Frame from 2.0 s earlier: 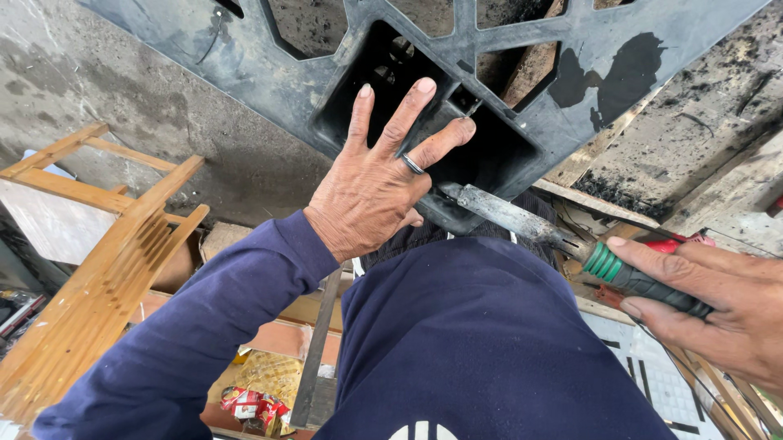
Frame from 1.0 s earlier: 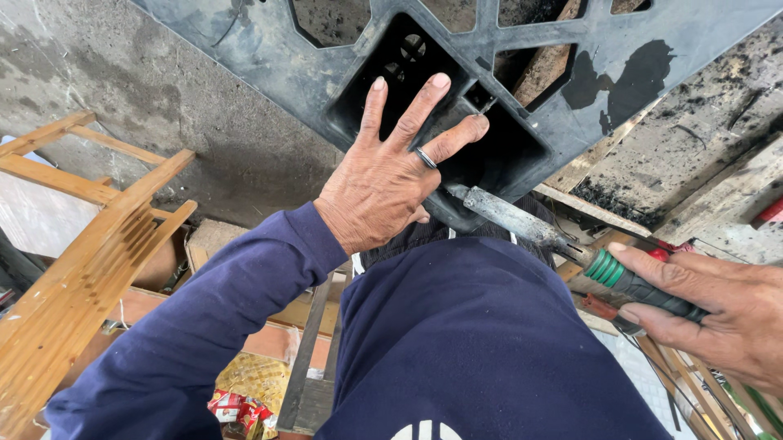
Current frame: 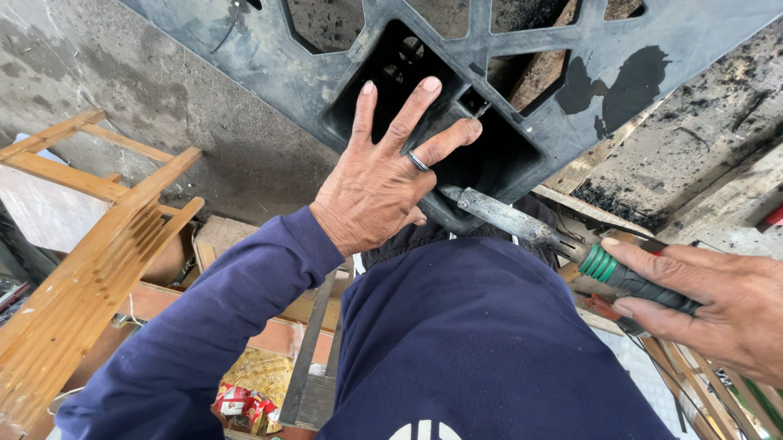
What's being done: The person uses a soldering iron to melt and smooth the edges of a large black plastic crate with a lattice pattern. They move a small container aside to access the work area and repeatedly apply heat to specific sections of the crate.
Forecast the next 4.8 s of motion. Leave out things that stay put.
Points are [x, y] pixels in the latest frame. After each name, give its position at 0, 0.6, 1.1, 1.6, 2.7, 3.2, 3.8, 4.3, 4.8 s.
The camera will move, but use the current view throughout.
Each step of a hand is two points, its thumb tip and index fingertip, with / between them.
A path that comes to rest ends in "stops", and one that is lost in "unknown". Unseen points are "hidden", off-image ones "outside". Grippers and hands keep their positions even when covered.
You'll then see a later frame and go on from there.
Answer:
soldering iron with green and black handle: [582, 254] [584, 258] [581, 263] [589, 258] [574, 257] [573, 256] [587, 229] [589, 220] [590, 228]
left hand: [430, 217]/[404, 196] [425, 208]/[408, 189] [424, 221]/[407, 190] [422, 230]/[470, 147] [423, 229]/[400, 110] [423, 228]/[401, 111] [420, 228]/[398, 114] stops
right hand: [617, 314]/[603, 237] [618, 318]/[609, 245] [616, 322]/[608, 251] [623, 315]/[615, 243] [613, 309]/[602, 242] [609, 319]/[580, 272] [635, 280]/[605, 205] [636, 268]/[603, 197] [637, 273]/[610, 204]

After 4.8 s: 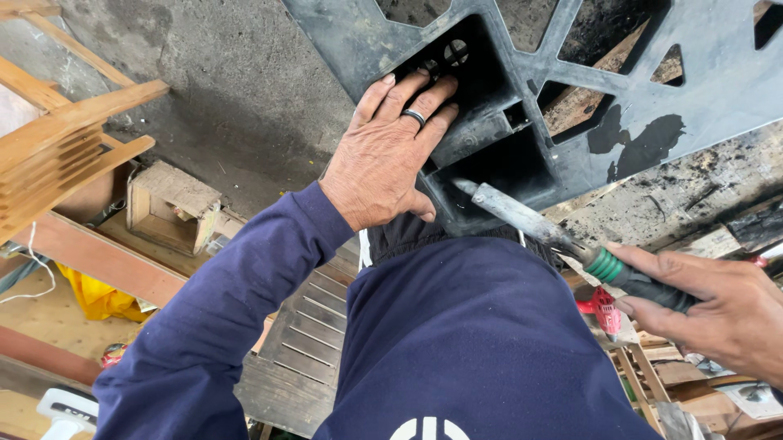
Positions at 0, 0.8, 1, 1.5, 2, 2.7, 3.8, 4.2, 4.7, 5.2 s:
soldering iron with green and black handle: [587, 257] [579, 257] [579, 254] [579, 250] [577, 250] [572, 255] [568, 245] [563, 242] [612, 281] [577, 187]
large black plastic lattice crate: [541, 71] [542, 72] [539, 72] [535, 73] [536, 75] [534, 72] [530, 70] [531, 69] [540, 62] [531, 9]
left hand: [437, 220]/[454, 105] [435, 220]/[452, 107] [435, 221]/[450, 108] [433, 223]/[448, 108] [432, 221]/[448, 108] [431, 222]/[445, 108] [427, 221]/[443, 107] [428, 219]/[443, 104] [423, 223]/[456, 87] [470, 179]/[465, 139]
right hand: [620, 305]/[610, 239] [608, 308]/[594, 244] [605, 303]/[591, 241] [606, 298]/[596, 236] [613, 297]/[598, 240] [596, 302]/[590, 244] [590, 291]/[576, 234] [585, 287]/[572, 228] [602, 347]/[612, 277] [517, 227]/[565, 189]

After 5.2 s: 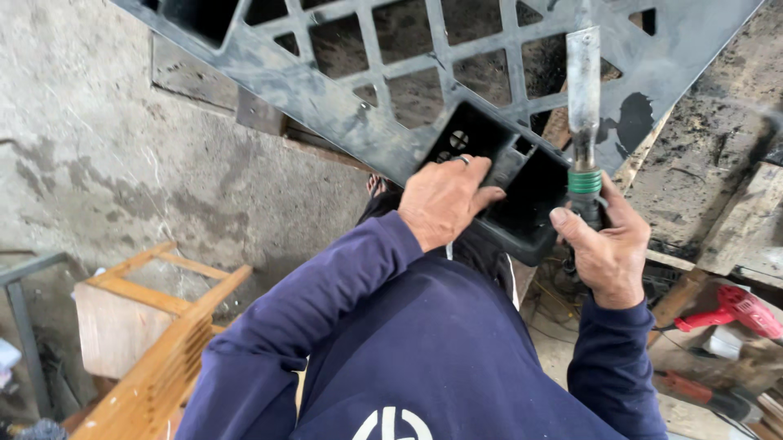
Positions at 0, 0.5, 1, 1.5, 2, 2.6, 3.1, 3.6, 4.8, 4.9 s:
soldering iron with green and black handle: [585, 165] [572, 165] [540, 165] [548, 172] [524, 180] [510, 149] [611, 220] [642, 254] [565, 235] [563, 233]
large black plastic lattice crate: [489, 79] [465, 78] [465, 78] [454, 82] [450, 78] [475, 95] [477, 100] [482, 97] [470, 90] [469, 89]
left hand: [501, 193]/[486, 170] [424, 171]/[413, 161] [336, 102]/[257, 112] [344, 136]/[342, 127] [296, 108]/[325, 118] [383, 143]/[323, 122] [356, 139]/[321, 131] [360, 136]/[323, 134] stops
right hand: [556, 213]/[578, 172] [547, 204]/[574, 172] [523, 212]/[542, 170] [527, 215]/[554, 176] [500, 225]/[527, 183] [490, 196]/[514, 154] [619, 295]/[600, 260] [685, 293]/[675, 256] [600, 251]/[587, 228] [597, 250]/[585, 228]

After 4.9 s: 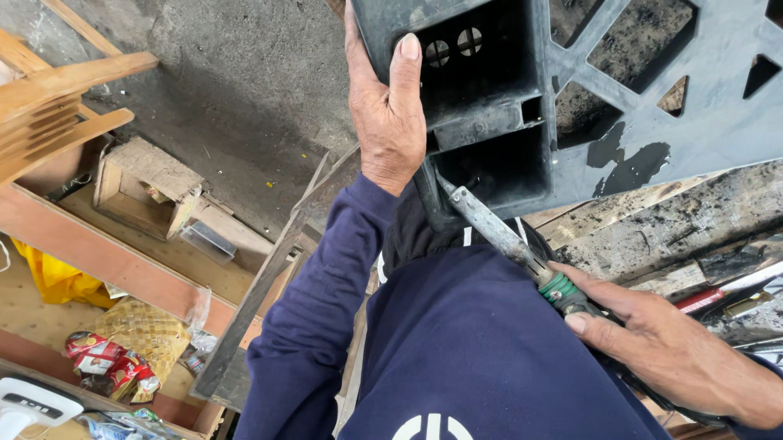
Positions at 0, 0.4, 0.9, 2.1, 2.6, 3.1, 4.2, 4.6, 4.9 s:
soldering iron with green and black handle: [543, 276] [549, 270] [554, 265] [556, 262] [576, 232] [553, 270] [562, 262] [548, 274] [548, 281]
right hand: [571, 319]/[561, 279] [573, 305]/[566, 271] [578, 307]/[566, 264] [580, 305]/[567, 262] [614, 280]/[603, 239] [581, 306]/[569, 273] [597, 287]/[588, 283] [569, 307]/[560, 280] [569, 318]/[562, 292]

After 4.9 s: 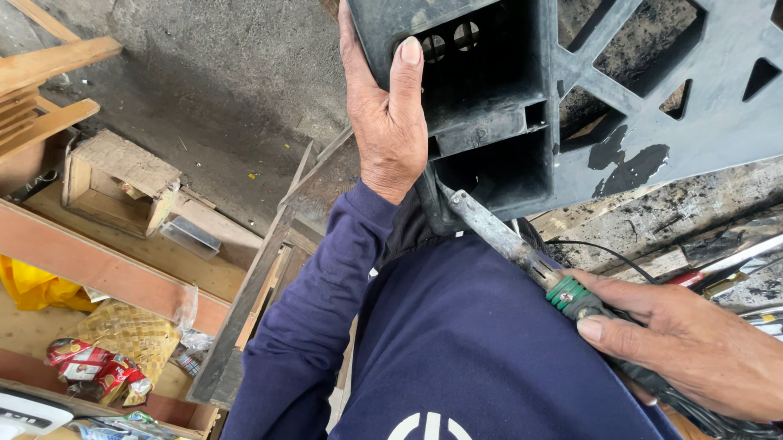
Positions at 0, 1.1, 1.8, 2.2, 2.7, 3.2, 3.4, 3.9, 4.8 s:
soldering iron with green and black handle: [552, 281] [569, 279] [563, 284] [556, 287] [645, 278] [649, 259] [621, 259] [630, 235] [629, 246]
large black plastic lattice crate: [580, 76] [580, 76] [574, 73] [575, 74] [578, 73] [568, 60] stops
left hand: [407, 51]/[348, 12] [408, 57]/[351, 12] [402, 50]/[342, 11] [400, 49]/[341, 9] [370, 107]/[352, 57] [398, 167]/[427, 166] [408, 177]/[421, 168] [408, 165]/[448, 168] [426, 245]/[416, 199]
right hand: [575, 319]/[564, 290] [605, 320]/[585, 286] [600, 306]/[581, 297] [590, 309]/[565, 293] [655, 343]/[656, 265] [646, 307]/[651, 255] [648, 317]/[641, 247] [675, 302]/[659, 227] [667, 311]/[655, 235]

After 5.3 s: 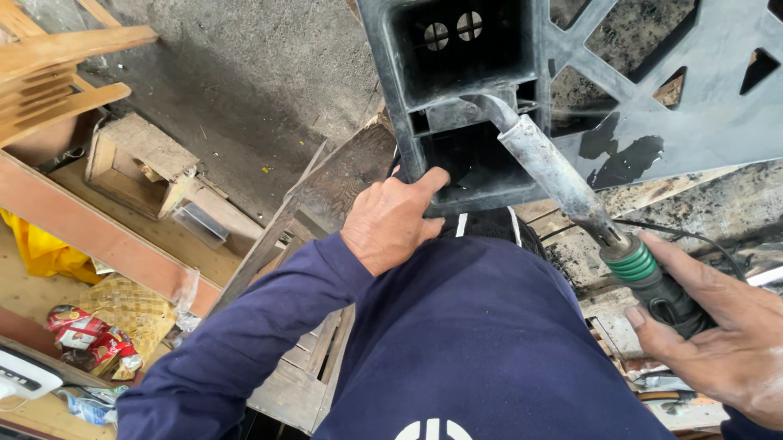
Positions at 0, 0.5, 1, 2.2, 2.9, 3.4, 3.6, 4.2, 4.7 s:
soldering iron with green and black handle: [618, 243] [621, 230] [601, 267] [602, 237] [611, 232] [606, 230] [609, 233] [609, 239] [601, 244]
left hand: [442, 225]/[443, 178] [442, 215]/[437, 180] [408, 196]/[409, 164] [400, 84]/[364, 34] [408, 74]/[366, 29] [410, 70]/[366, 23] [411, 68]/[370, 24] stops
right hand: [637, 313]/[652, 233] [638, 303]/[651, 223] [638, 329]/[634, 257] [653, 296]/[625, 226] [660, 286]/[633, 217] [663, 284]/[628, 215] [661, 286]/[634, 218] [662, 303]/[631, 225] [656, 310]/[623, 228]

